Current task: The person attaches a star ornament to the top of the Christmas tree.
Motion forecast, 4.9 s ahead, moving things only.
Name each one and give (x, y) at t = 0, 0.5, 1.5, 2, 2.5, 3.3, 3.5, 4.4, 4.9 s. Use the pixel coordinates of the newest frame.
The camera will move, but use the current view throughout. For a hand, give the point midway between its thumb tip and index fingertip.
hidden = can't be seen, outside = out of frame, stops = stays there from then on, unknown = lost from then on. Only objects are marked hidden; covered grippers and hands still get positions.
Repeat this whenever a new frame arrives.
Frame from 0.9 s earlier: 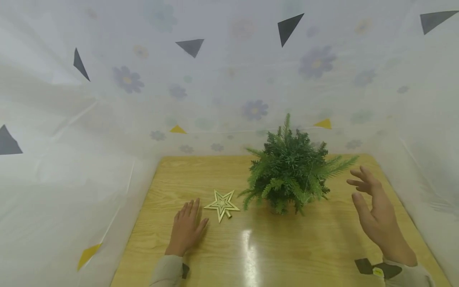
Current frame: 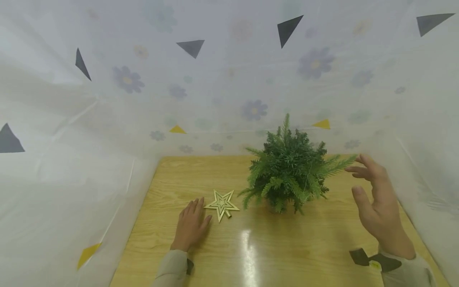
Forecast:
right hand: (359, 171) (355, 167) (348, 157) (338, 154) (321, 154) (297, 158) (292, 160) stops

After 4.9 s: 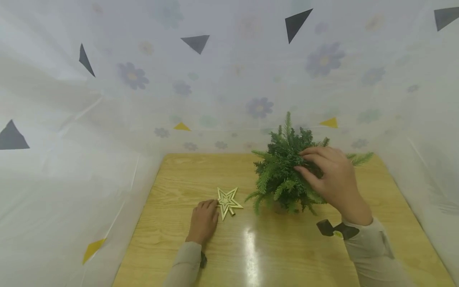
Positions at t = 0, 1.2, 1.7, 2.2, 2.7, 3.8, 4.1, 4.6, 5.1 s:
gold star tree topper: (227, 202) (226, 198) (222, 195) (220, 195) (220, 190) (222, 166) (222, 154) (223, 148) (223, 143)
left hand: (220, 206) (218, 206) (218, 204) (214, 199) (211, 191) (210, 170) (210, 161) (211, 155) (209, 148)

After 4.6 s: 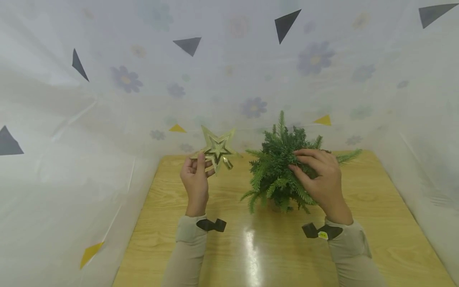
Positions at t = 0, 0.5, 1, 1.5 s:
gold star tree topper: (217, 148) (217, 143) (223, 136) (240, 131)
left hand: (206, 155) (203, 149) (207, 142) (225, 136)

